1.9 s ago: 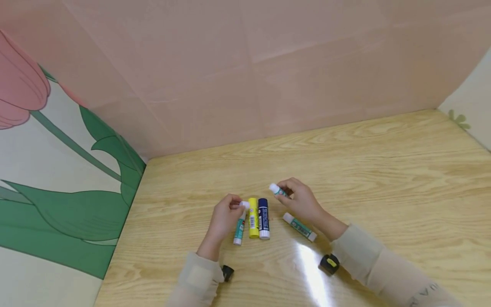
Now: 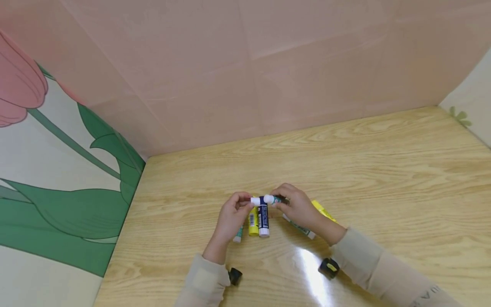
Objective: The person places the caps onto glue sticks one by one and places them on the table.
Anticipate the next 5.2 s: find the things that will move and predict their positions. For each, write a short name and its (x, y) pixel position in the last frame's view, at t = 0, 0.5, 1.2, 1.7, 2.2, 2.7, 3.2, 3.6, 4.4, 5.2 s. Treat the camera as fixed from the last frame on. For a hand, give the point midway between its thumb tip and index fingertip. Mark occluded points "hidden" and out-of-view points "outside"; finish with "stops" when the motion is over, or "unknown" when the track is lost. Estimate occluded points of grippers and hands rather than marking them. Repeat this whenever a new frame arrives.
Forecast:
teal glue stick with white tip: (277, 200) (276, 202) (276, 203) (277, 204) (277, 205) (277, 208) (277, 209) (277, 210) stops
small white glue cap: (255, 201) (259, 202) (259, 203) (260, 203) (262, 204) (263, 206) (265, 207) stops
left hand: (265, 199) (269, 201) (270, 201) (271, 201) (272, 202) (273, 203) (275, 205) stops
right hand: (283, 201) (283, 203) (283, 204) (283, 205) (283, 207) (284, 209) (284, 210) stops

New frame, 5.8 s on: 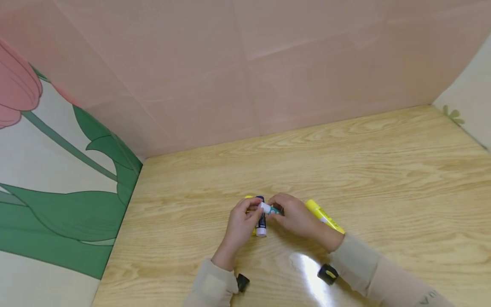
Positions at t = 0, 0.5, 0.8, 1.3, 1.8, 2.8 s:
teal glue stick with white tip: (274, 211) (277, 207) (279, 201) stops
small white glue cap: (265, 208) (267, 205) (269, 200) (271, 200) (271, 204) (273, 206)
right hand: (281, 211) (285, 207) (288, 202) (288, 200) (287, 204) (290, 204)

